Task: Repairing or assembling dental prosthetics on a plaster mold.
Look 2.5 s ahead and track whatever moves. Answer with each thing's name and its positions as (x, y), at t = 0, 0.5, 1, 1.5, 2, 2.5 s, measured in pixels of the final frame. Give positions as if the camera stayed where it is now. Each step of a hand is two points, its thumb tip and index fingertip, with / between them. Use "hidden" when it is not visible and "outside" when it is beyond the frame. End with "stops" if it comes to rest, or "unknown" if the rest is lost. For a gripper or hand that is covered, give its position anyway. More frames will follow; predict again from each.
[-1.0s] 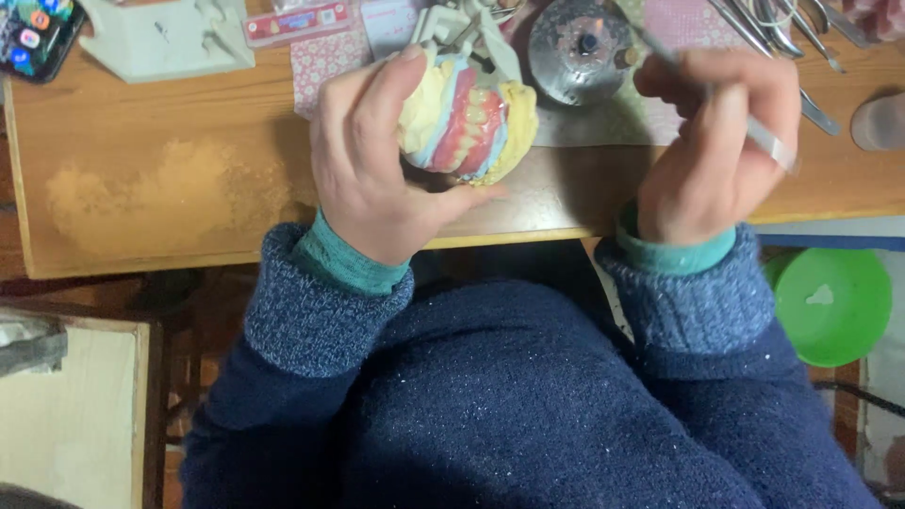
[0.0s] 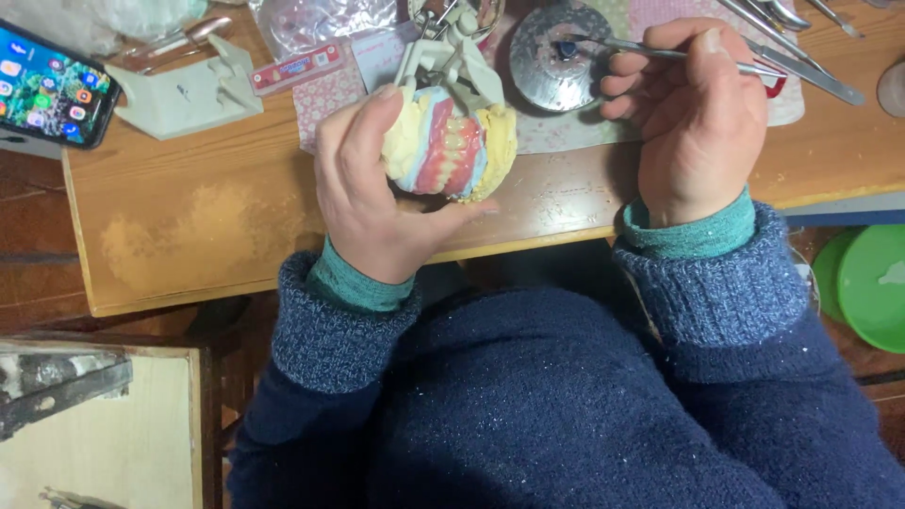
metal wax spatula: (676, 55) (680, 56) (681, 56) (600, 163) (576, 175) (586, 164)
right hand: (723, 42)/(665, 44) (722, 45)/(666, 47) (721, 47)/(665, 50) (635, 168)/(593, 156) (595, 191)/(567, 173) (616, 185)/(583, 162)

